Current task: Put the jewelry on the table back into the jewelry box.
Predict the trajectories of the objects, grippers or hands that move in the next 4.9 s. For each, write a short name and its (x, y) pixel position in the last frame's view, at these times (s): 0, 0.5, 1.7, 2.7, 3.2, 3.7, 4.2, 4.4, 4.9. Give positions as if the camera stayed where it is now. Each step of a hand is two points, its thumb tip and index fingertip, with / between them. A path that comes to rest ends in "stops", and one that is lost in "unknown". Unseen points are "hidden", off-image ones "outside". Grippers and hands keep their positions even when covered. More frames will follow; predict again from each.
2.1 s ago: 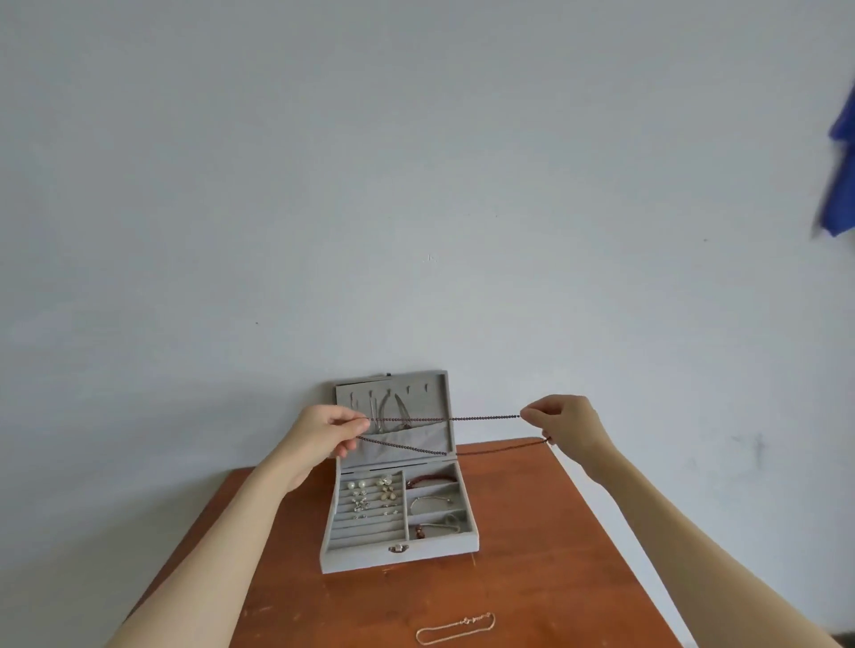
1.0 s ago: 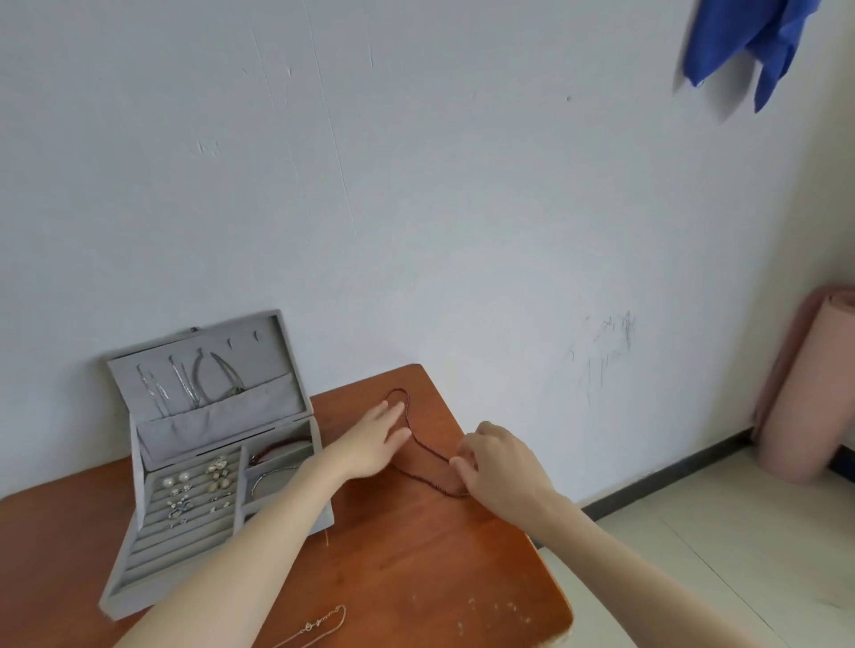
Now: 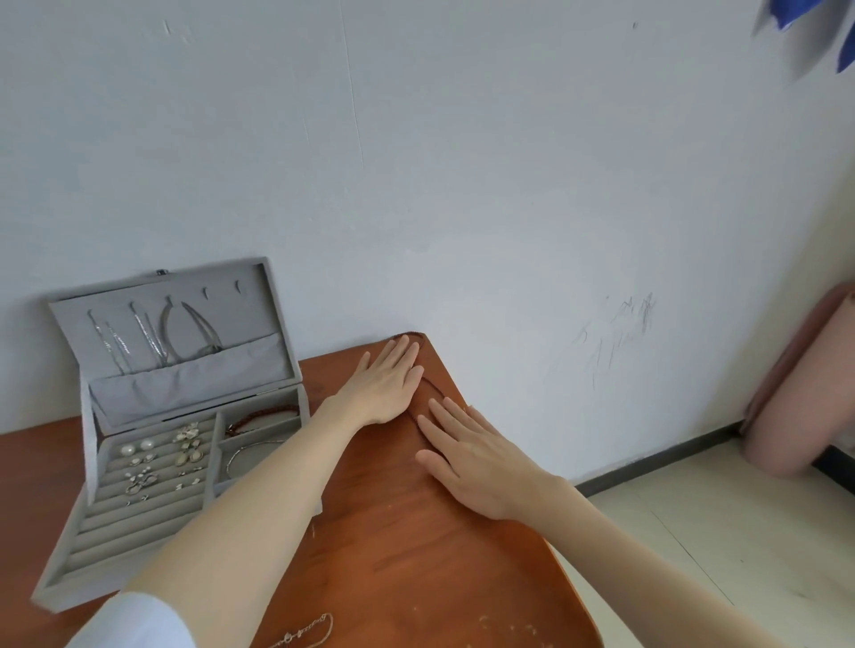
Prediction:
blue feather earring: hidden outside outside outside outside outside (452, 577) (450, 548) (445, 523)
blue feather earring: hidden outside outside outside (179, 588) (489, 598) (519, 563) (513, 535) (503, 503)
left hand: (417, 366)/(415, 340) (249, 439)/(250, 378) outside outside (31, 486)/(36, 497) (394, 484)/(385, 502) (443, 466)/(440, 474) (441, 446)/(439, 455) (437, 431)/(435, 438)
right hand: (418, 452)/(418, 408) (288, 483)/(295, 417) outside outside (230, 429)/(229, 445) (453, 464)/(464, 483) (480, 475)/(485, 484) (473, 458)/(475, 466) (465, 435)/(467, 447)

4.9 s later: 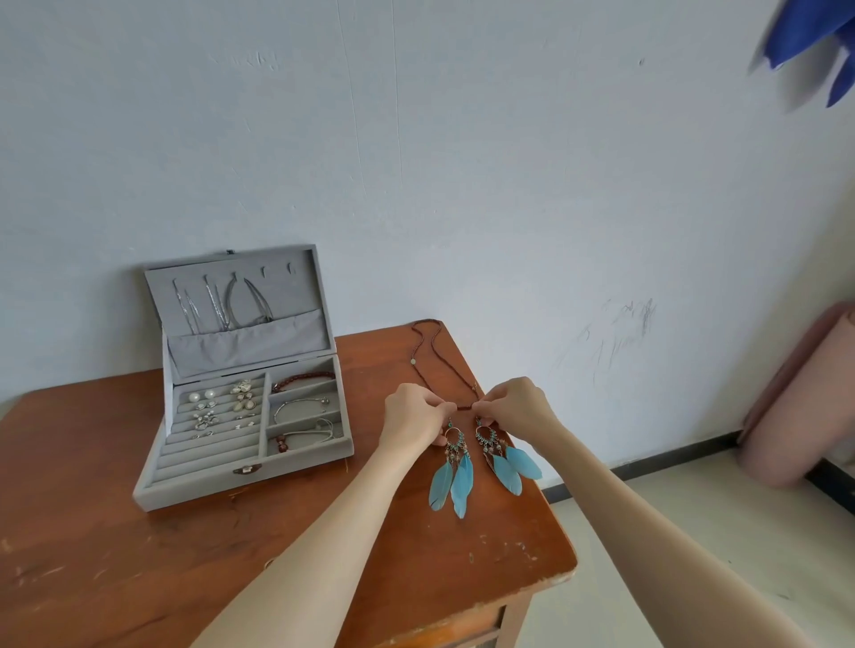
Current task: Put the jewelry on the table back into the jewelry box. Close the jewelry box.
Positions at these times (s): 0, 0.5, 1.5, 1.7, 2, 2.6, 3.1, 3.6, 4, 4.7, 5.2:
silver chain bracelet: (336, 541) (336, 541) (326, 545) (329, 552) (360, 553) (502, 540) (509, 545) (526, 543) (530, 547) (499, 556) (499, 556)
left hand: (451, 398)/(448, 404) (435, 394)/(439, 401) (304, 540)/(299, 544) (313, 533)/(306, 543) (325, 550)/(338, 545) (458, 570)/(479, 524) (455, 561)/(466, 515) (484, 541)/(482, 493) (486, 537)/(489, 490) (228, 414)/(223, 360) (175, 318)/(124, 286)
right hand: (475, 404)/(476, 414) (470, 398)/(474, 408) (353, 530)/(344, 522) (357, 538)/(348, 523) (397, 561)/(384, 528) (541, 549)/(530, 522) (562, 558)/(550, 541) (579, 586)/(568, 555) (576, 578)/(562, 543) (341, 391)/(340, 348) (300, 289)/(332, 271)

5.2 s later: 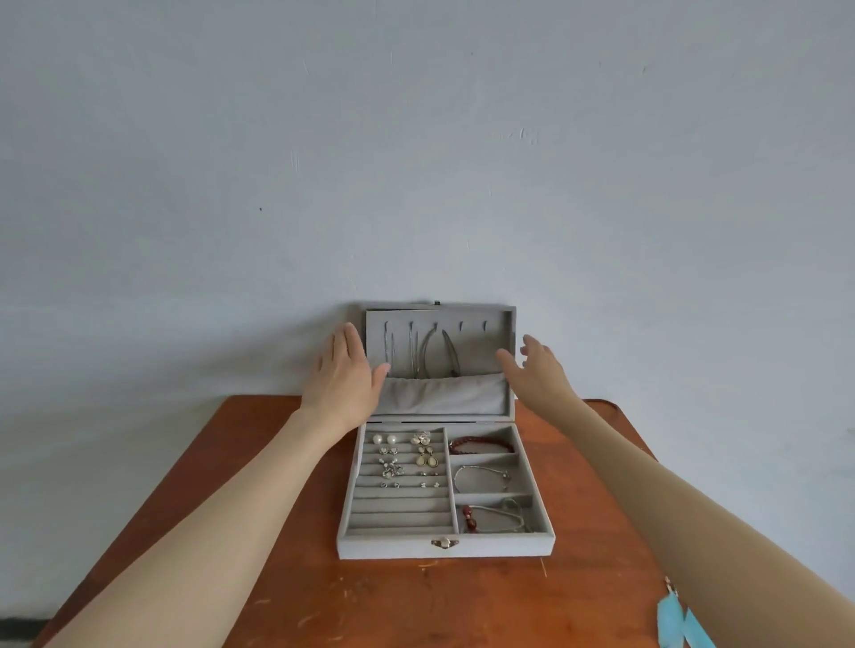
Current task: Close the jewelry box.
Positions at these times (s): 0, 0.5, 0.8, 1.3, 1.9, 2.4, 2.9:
gray jewelry box: (442, 434) (442, 436) (444, 469) (441, 491) (441, 489) (440, 486) (437, 431)
left hand: (384, 360)/(344, 321) (387, 345)/(351, 325) (368, 382)/(360, 389) (358, 489)/(347, 491) (450, 566)/(456, 503) (445, 578)/(444, 501) (445, 504)/(441, 442)
right hand: (499, 351)/(524, 335) (500, 327)/(519, 332) (535, 362)/(525, 393) (533, 474)/(537, 472) (513, 537)/(514, 478) (498, 532)/(501, 474) (489, 459)/(487, 418)

